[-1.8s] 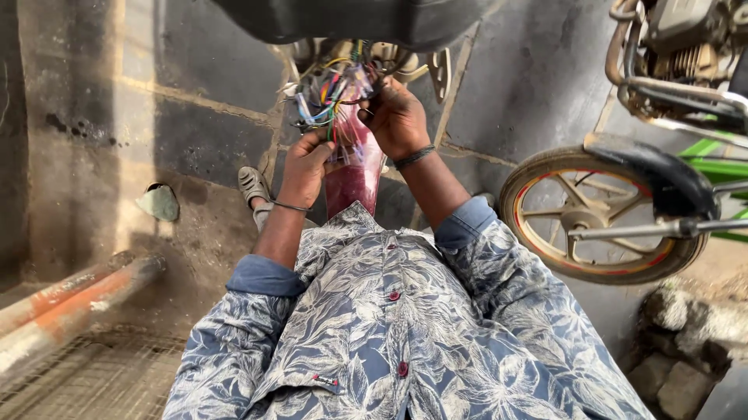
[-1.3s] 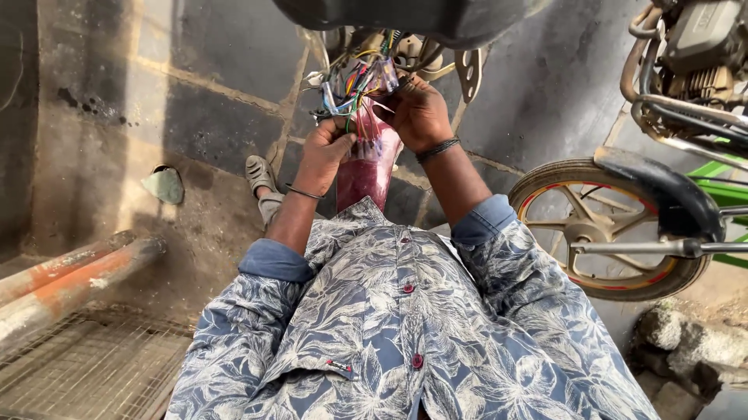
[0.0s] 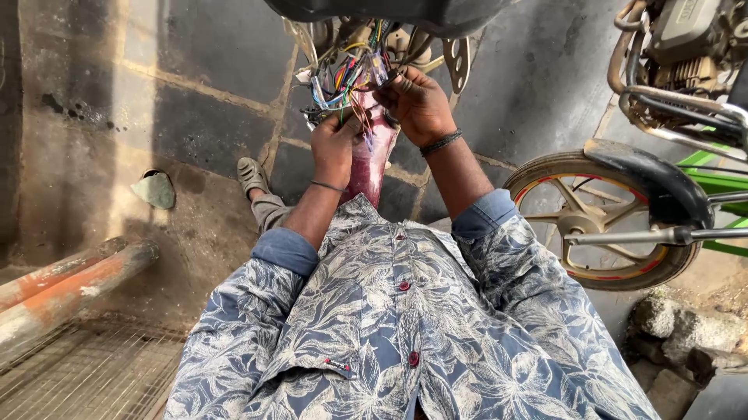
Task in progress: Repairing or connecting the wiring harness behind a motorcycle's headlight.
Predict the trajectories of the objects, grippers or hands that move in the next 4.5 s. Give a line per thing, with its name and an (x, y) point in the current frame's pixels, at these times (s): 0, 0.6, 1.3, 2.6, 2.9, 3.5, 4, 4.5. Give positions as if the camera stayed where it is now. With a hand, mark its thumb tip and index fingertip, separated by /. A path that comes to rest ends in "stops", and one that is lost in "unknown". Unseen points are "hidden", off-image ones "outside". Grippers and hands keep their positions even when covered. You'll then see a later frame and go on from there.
right hand: (398, 75)/(392, 78) (395, 73)/(388, 74) (398, 69)/(390, 71) (404, 72)/(391, 72) (414, 79)/(395, 77) (400, 113)/(393, 101) (404, 103)/(400, 94) (402, 100)/(400, 87)

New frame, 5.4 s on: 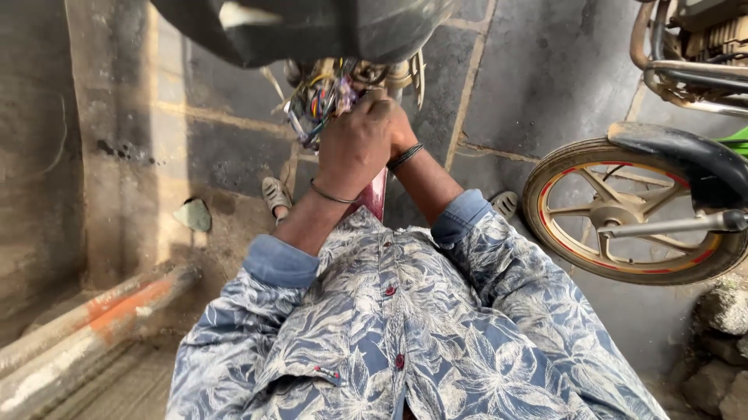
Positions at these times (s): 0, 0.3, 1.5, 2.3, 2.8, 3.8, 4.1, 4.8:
multicolored wiring harness with connectors: (324, 98) (315, 90) (347, 89) (310, 71) (292, 95) hidden hidden hidden
left hand: (385, 122)/(390, 106) (353, 121)/(356, 75) (360, 59)/(362, 61) (358, 66)/(365, 51) (365, 84)/(361, 94) (325, 147)/(322, 138) (338, 117)/(335, 105) (353, 159)/(365, 167)
right hand: (360, 99)/(350, 97) (365, 88)/(357, 88) (368, 120)/(360, 113) (383, 110)/(380, 102) (378, 98)/(381, 84) (388, 126)/(381, 117) (406, 159)/(401, 151) (381, 141)/(378, 133)

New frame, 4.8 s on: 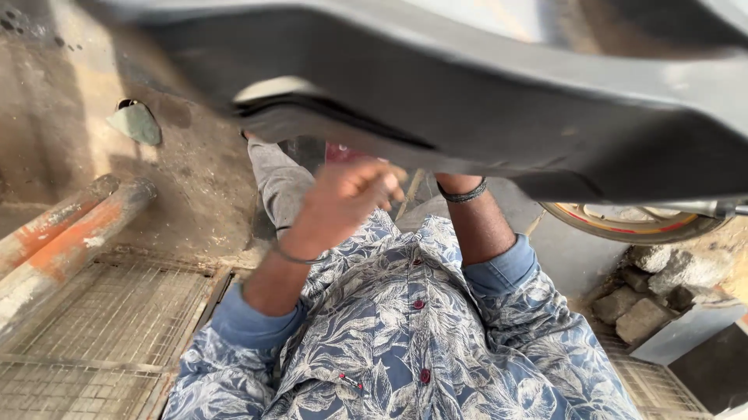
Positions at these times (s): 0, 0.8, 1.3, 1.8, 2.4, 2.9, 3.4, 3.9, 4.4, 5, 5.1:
multicolored wiring harness with connectors: hidden (327, 84) (340, 87) (350, 78) (319, 73) hidden hidden hidden hidden hidden hidden
left hand: (389, 173)/(400, 181) (353, 94)/(357, 88) (356, 121)/(365, 114) (371, 126)/(382, 123) (382, 103)/(388, 104) (377, 96)/(376, 83) (357, 124)/(359, 115) (334, 184)/(337, 179) (371, 115)/(376, 113) (384, 118)/(388, 121) (380, 122)/(385, 125)
right hand: (411, 126)/(409, 115) (419, 100)/(410, 97) (428, 111)/(416, 105) (426, 135)/(412, 120) (429, 84)/(431, 72) (411, 107)/(420, 93) (447, 176)/(450, 157) (489, 241)/(483, 216) (449, 117)/(431, 89) (474, 114)/(456, 88) (469, 114)/(457, 90)

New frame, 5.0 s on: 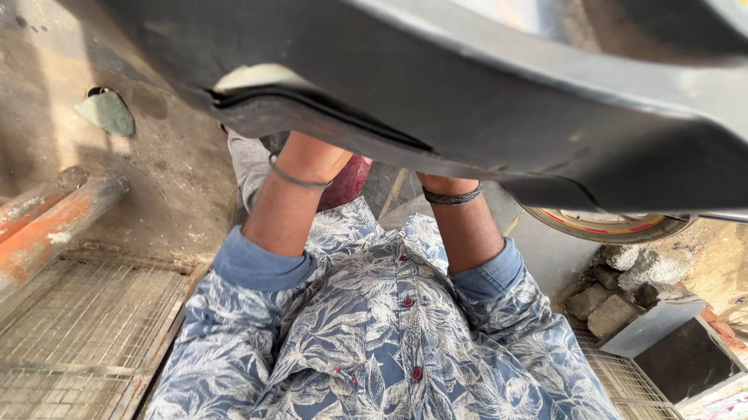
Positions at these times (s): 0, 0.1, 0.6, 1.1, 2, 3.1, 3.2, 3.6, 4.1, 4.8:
multicolored wiring harness with connectors: hidden hidden (325, 110) (327, 89) (342, 85) (347, 96) (348, 91) (352, 84) (357, 95) (355, 88)
left hand: (370, 122)/(374, 125) (367, 125)/(371, 128) (329, 130)/(348, 141) (327, 131)/(344, 120) (354, 176)/(348, 164) (359, 197)/(355, 193) (340, 192)/(333, 188) (346, 143)/(331, 137) (336, 150)/(349, 157) (362, 157)/(346, 156)
right hand: (459, 120)/(442, 94) (453, 120)/(442, 96) (372, 131)/(376, 111) (407, 131)/(390, 123) (428, 134)/(423, 115) (426, 106)/(425, 91) (431, 102)/(426, 92) (441, 99)/(433, 99) stops

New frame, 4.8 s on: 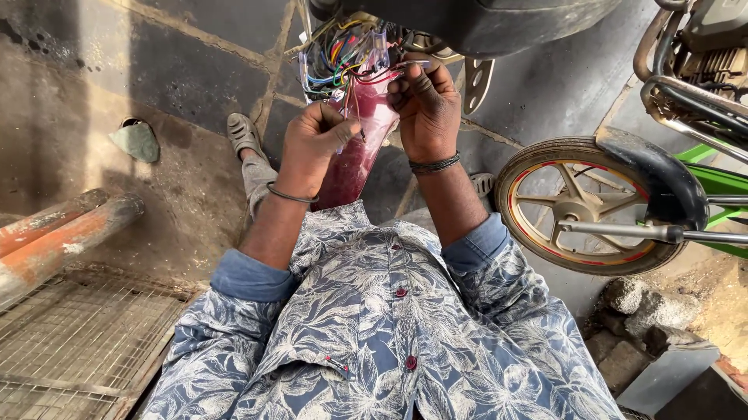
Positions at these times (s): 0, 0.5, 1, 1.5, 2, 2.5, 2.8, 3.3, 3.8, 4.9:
left hand: (354, 126)/(340, 127) (345, 121)/(329, 123) (321, 110)/(339, 111) (329, 119)/(341, 109) (376, 134)/(375, 119) (372, 92)/(384, 86) (370, 88)/(377, 85) (385, 69)/(377, 57) (389, 71)/(391, 58) (385, 80)/(383, 71)
right hand: (420, 68)/(414, 66) (419, 72)/(416, 69) (418, 72)/(415, 66) (426, 71)/(409, 67) (421, 72)/(407, 67) (418, 92)/(417, 87) (390, 101)/(391, 83) (402, 76)/(408, 60) (404, 72)/(408, 54) (403, 80)/(408, 55)

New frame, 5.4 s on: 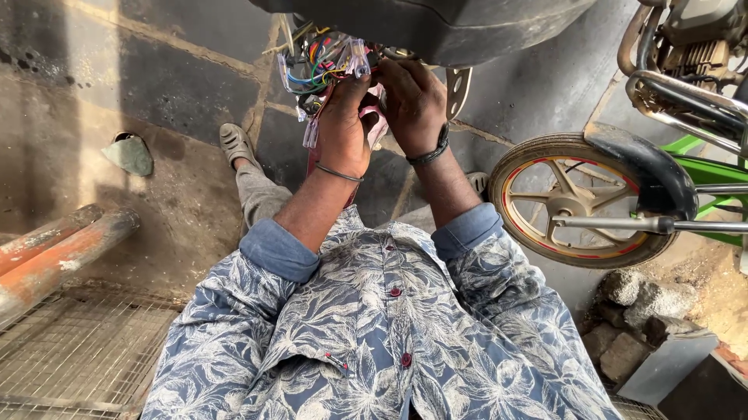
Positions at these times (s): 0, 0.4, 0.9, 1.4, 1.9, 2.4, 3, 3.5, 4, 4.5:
multicolored wiring harness with connectors: (326, 62) (325, 62) (328, 61) (325, 64) (328, 61) (329, 63) (334, 61) (346, 65) (342, 58) (348, 71)
left hand: (361, 82)/(367, 74) (362, 77)/(370, 66) (366, 75)/(366, 65) (365, 77)/(358, 60) (368, 73)/(373, 71) (366, 78)/(361, 69) (371, 83)/(372, 75) (342, 148)/(317, 130) (326, 97)/(328, 93) (356, 127)/(359, 125)
right hand: (382, 77)/(384, 59) (382, 71)/(372, 77) (383, 91)/(373, 88) (376, 87)/(379, 76) (394, 66)/(388, 77) (379, 91)/(383, 79) (381, 82)/(384, 70) (395, 73)/(389, 81) stops

